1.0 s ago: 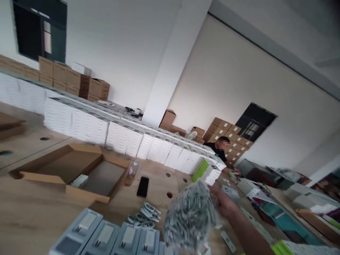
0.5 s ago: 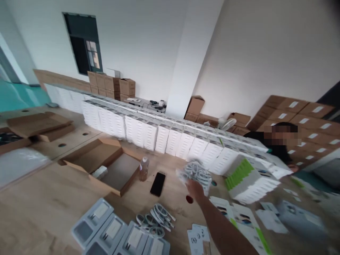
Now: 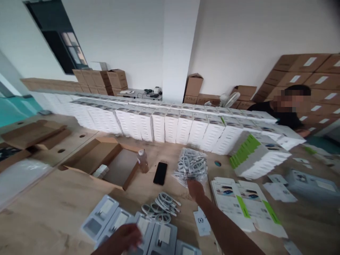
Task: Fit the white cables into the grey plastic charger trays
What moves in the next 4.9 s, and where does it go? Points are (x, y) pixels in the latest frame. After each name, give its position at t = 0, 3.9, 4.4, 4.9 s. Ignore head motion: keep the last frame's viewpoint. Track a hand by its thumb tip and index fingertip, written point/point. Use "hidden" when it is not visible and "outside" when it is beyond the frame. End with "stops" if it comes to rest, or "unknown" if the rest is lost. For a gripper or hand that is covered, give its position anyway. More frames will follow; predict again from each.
black smartphone: (160, 173) (160, 173) (157, 164) (156, 164)
left hand: (142, 232)/(137, 240) (172, 180)/(170, 184) (169, 172)/(163, 173) (160, 178)/(161, 168)
right hand: (189, 185)/(188, 186) (183, 185)/(183, 180) (184, 173)/(189, 165) (181, 180)/(184, 172)

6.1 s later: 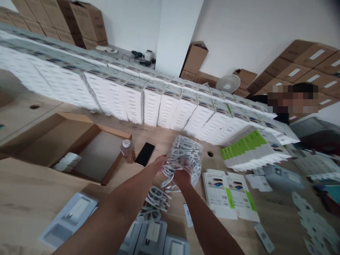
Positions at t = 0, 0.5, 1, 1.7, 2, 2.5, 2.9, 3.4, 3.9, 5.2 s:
bunch of coiled white cables: (171, 172) (166, 175) (160, 179) (164, 184) stops
coiled white cable: hidden hidden hidden (167, 213) (143, 253) outside outside outside outside hidden
left hand: (172, 157)/(174, 157) (176, 153)/(175, 155) (171, 154)/(170, 152) (116, 253)/outside outside outside outside outside outside outside

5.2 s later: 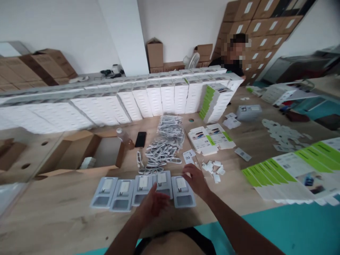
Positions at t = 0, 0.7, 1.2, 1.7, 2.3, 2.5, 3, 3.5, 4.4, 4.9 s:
small white paper leaflet: (188, 174) (168, 205) (174, 211) (183, 200) (187, 200) stops
small white paper leaflet: hidden hidden (189, 160) (189, 160) (187, 159) (185, 164) (174, 186) (164, 189) (161, 194) (164, 192)
left hand: (159, 184)/(170, 200) (164, 197)/(165, 201) (171, 206)/(170, 211) (182, 215)/(188, 206) (181, 200)/(183, 200) (172, 178)/(175, 181) (169, 177)/(172, 184) (167, 190)/(169, 194) (160, 205)/(165, 198) (163, 202)/(166, 196)
right hand: (183, 172)/(182, 173) (173, 202)/(167, 200) (174, 206)/(175, 207) (187, 196)/(186, 195) (188, 158)/(190, 160) (189, 162)/(190, 165) (182, 182)/(176, 178) (170, 187)/(171, 191) (166, 192)/(166, 193) (187, 153)/(184, 151)

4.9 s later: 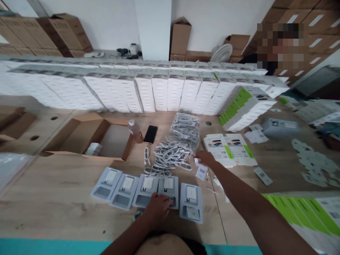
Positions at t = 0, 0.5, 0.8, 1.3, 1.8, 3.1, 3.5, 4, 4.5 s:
small white paper leaflet: (198, 161) (184, 185) (172, 201) (166, 227) (150, 224) (146, 203) hidden hidden hidden
small white paper leaflet: (202, 172) (202, 172) (202, 172) (202, 172) (202, 172) (198, 171) (153, 213) (132, 221) (119, 219)
left hand: (168, 211)/(173, 206) (170, 187)/(176, 196) (170, 207)/(166, 206) (161, 222)/(160, 231) (146, 225)/(144, 231) (143, 208)/(148, 201) (152, 209)/(155, 211) (126, 231)/(135, 226) (111, 226)/(113, 228)
right hand: (201, 161)/(197, 158) (189, 186)/(182, 186) (178, 204)/(178, 190) (172, 230)/(162, 225) (150, 224)/(151, 224) (204, 169)/(204, 169) (159, 223)/(152, 216) (135, 227)/(137, 230) (118, 218)/(121, 213)

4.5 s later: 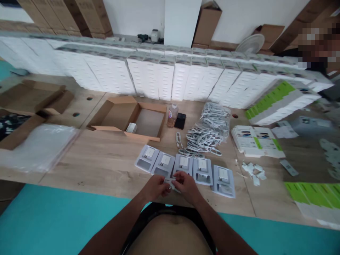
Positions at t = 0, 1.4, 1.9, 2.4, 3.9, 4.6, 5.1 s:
small white paper leaflet: (170, 183) hidden hidden hidden hidden hidden (163, 170)
small white paper leaflet: hidden hidden (291, 161) (258, 150) (148, 180) (146, 163) (146, 162)

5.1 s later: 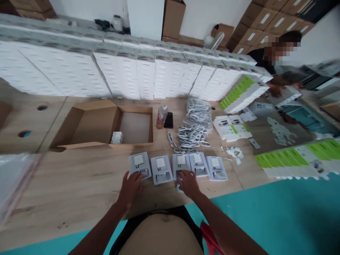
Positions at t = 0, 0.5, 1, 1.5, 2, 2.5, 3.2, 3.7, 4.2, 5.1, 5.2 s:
coiled white cable: (180, 188) (180, 188) (180, 188) (180, 188) (185, 187) (182, 188) (204, 184) (223, 187) (207, 184) (183, 177) (183, 177)
left hand: (140, 183)/(144, 177) (146, 188)/(152, 181) (158, 191)/(162, 188) (161, 186)/(164, 179) (158, 187)/(164, 180) (168, 187)/(172, 180) (215, 176)/(211, 183) (231, 178)/(228, 182) (216, 177)/(214, 185) (182, 187)/(187, 178) (183, 186)/(186, 178)
right hand: (179, 179)/(178, 175) (165, 182)/(163, 183) (165, 179)/(164, 181) (165, 183)/(162, 179) (191, 188)/(187, 184) (190, 190)/(189, 189) (220, 178)/(218, 178) (249, 178)/(240, 179) (227, 186)/(221, 184) (191, 180)/(187, 175) (191, 182)/(187, 175)

